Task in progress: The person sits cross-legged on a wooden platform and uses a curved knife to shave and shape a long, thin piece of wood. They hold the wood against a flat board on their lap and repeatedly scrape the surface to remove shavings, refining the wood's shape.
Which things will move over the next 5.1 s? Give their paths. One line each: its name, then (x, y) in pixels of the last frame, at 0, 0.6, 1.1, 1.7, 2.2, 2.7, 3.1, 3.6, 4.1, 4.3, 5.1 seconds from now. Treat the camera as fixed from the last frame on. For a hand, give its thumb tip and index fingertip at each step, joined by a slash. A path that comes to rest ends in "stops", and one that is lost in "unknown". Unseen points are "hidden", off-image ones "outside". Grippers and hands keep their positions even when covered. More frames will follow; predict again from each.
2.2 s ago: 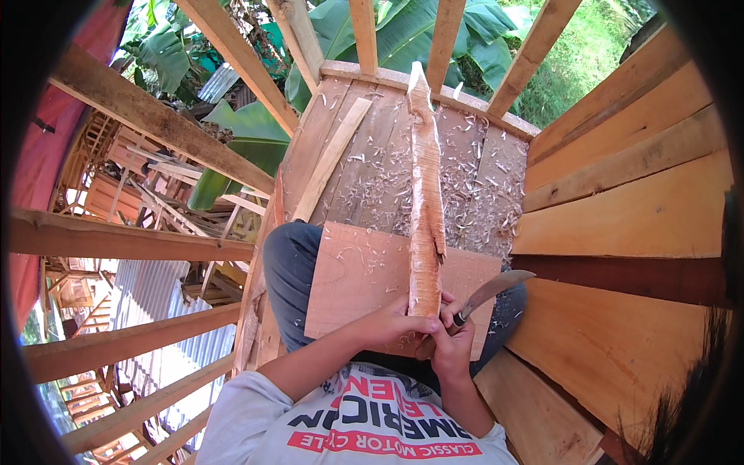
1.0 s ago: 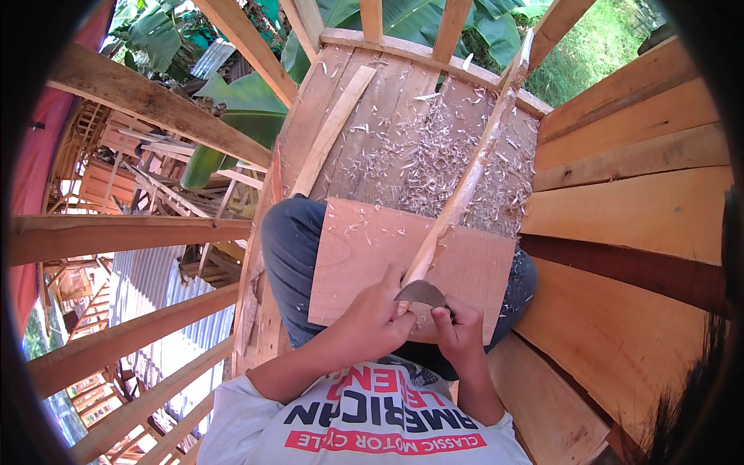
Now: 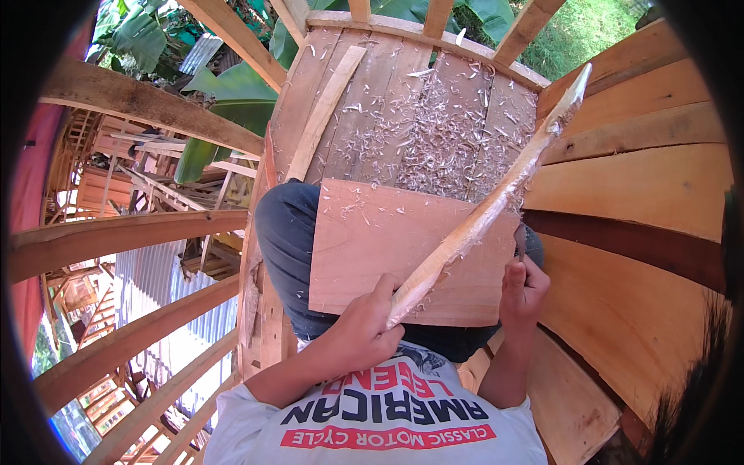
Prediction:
long carved wood piece: (494, 202) (513, 196) (487, 201) (444, 234) (450, 234) (445, 231) (432, 235) (428, 231) (415, 226) (413, 229) (407, 228)
curved knife: (520, 248) (506, 254) (498, 247) (428, 303) (422, 310) (427, 306) (538, 281) (415, 312) (439, 289) (507, 269) (436, 280)
left hand: (398, 325)/(400, 290) (420, 304)/(410, 272) (436, 309)/(410, 270) (375, 306)/(380, 308) (376, 318)/(387, 314) (378, 319)/(389, 316) (356, 314)/(372, 314) (358, 312)/(375, 313) (354, 311)/(372, 317) (345, 313)/(363, 320) (341, 317)/(365, 324)
right hand: (521, 259)/(514, 281) (459, 272)/(474, 281) (450, 267)/(473, 275) (431, 318)/(436, 333) (423, 322)/(444, 330) (427, 317)/(452, 327) (524, 292)/(527, 315) (415, 324)/(440, 331) (452, 293)/(474, 309) (497, 282)/(508, 302) (444, 289)/(467, 302)

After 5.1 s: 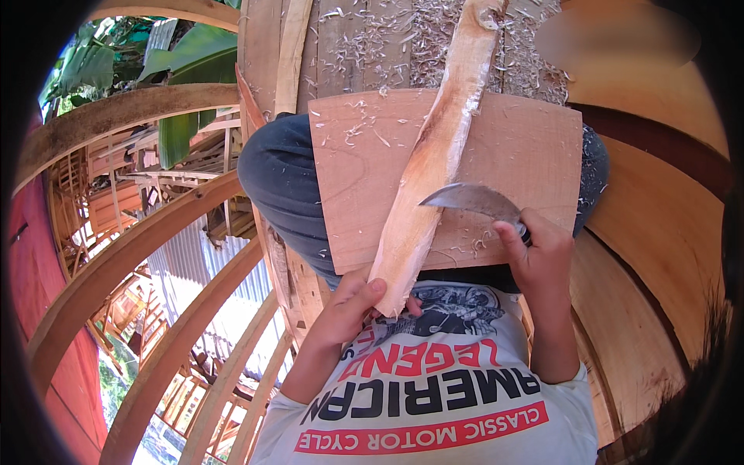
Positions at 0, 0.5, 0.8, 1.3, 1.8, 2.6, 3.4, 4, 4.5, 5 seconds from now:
long carved wood piece: (439, 142) (443, 149) (444, 152) (438, 154) (429, 147) (437, 156) (422, 159) (430, 157) (462, 121) (555, 95)
curved knife: (491, 205) (453, 255) (450, 262) (455, 259) (457, 245) (488, 214) (445, 267) (480, 252) (532, 162) (586, 154)
left hand: (378, 278)/(409, 274) (401, 303)/(405, 274) (409, 308)/(411, 282) (400, 302)/(411, 292) (396, 297)/(412, 289) (390, 324)/(413, 298) (379, 320)/(414, 304) (383, 324)/(414, 308) (403, 315)/(409, 302) (454, 293)/(452, 284)
right hand: (503, 218)/(531, 230) (458, 271)/(492, 270) (455, 278)/(488, 277) (459, 276)/(495, 273) (462, 260)/(502, 258) (496, 234)/(526, 244) (450, 282)/(494, 270) (487, 263)/(518, 267) (499, 187)/(514, 197) (517, 166)/(549, 190)

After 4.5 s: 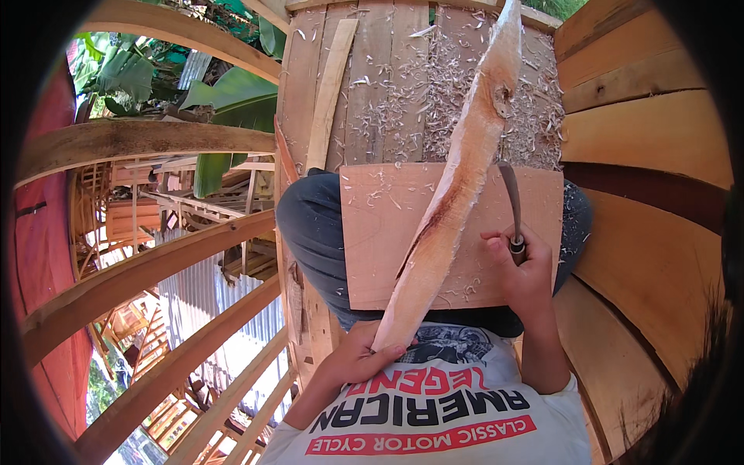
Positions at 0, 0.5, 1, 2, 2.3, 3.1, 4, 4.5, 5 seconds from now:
long carved wood piece: (462, 186) (533, 161) (547, 138) (452, 186) (452, 191) (457, 199) (463, 201) (457, 207) (458, 214)
curved knife: (515, 219) (559, 207) (552, 216) (441, 258) (444, 255) (433, 273) (475, 247) (453, 241) (522, 180)
left hand: (403, 347)/(410, 338) (446, 325)/(447, 322) (454, 302)/(444, 298) (382, 352)/(379, 346) (385, 351)/(383, 344) (390, 347)/(387, 335) (394, 347)/(391, 341) (391, 348)/(392, 340) (387, 354)/(391, 343)
right hand: (486, 240)/(500, 248) (500, 222)/(528, 241) (509, 230)/(522, 247) (444, 271)/(475, 267) (444, 268)/(479, 261) (437, 287)/(471, 281) (481, 258)/(513, 260) (451, 256)/(489, 251) (514, 201)/(540, 213)

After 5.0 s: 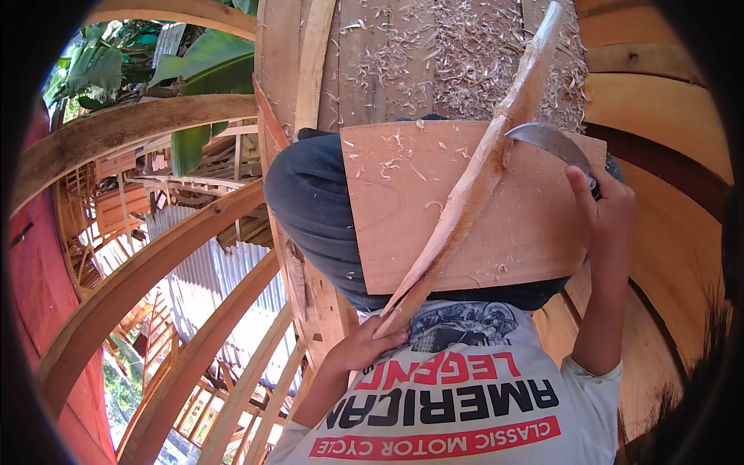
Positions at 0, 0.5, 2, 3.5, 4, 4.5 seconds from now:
long carved wood piece: (479, 177) (475, 171) (475, 173) (560, 135) (578, 148) (584, 156)
curved knife: (564, 149) (499, 201) (535, 160) (625, 154) (625, 175) (614, 181)
left hand: (406, 339)/(407, 323) (408, 331)/(411, 323) (409, 332)/(408, 333) (404, 302)/(362, 275) (481, 282)/(465, 215) (497, 311)/(496, 287)
right hand: (558, 175)/(580, 188) (501, 219)/(542, 217) (538, 190)/(562, 209) (570, 181)/(575, 150) (564, 209)/(578, 185) (567, 216)/(572, 196)

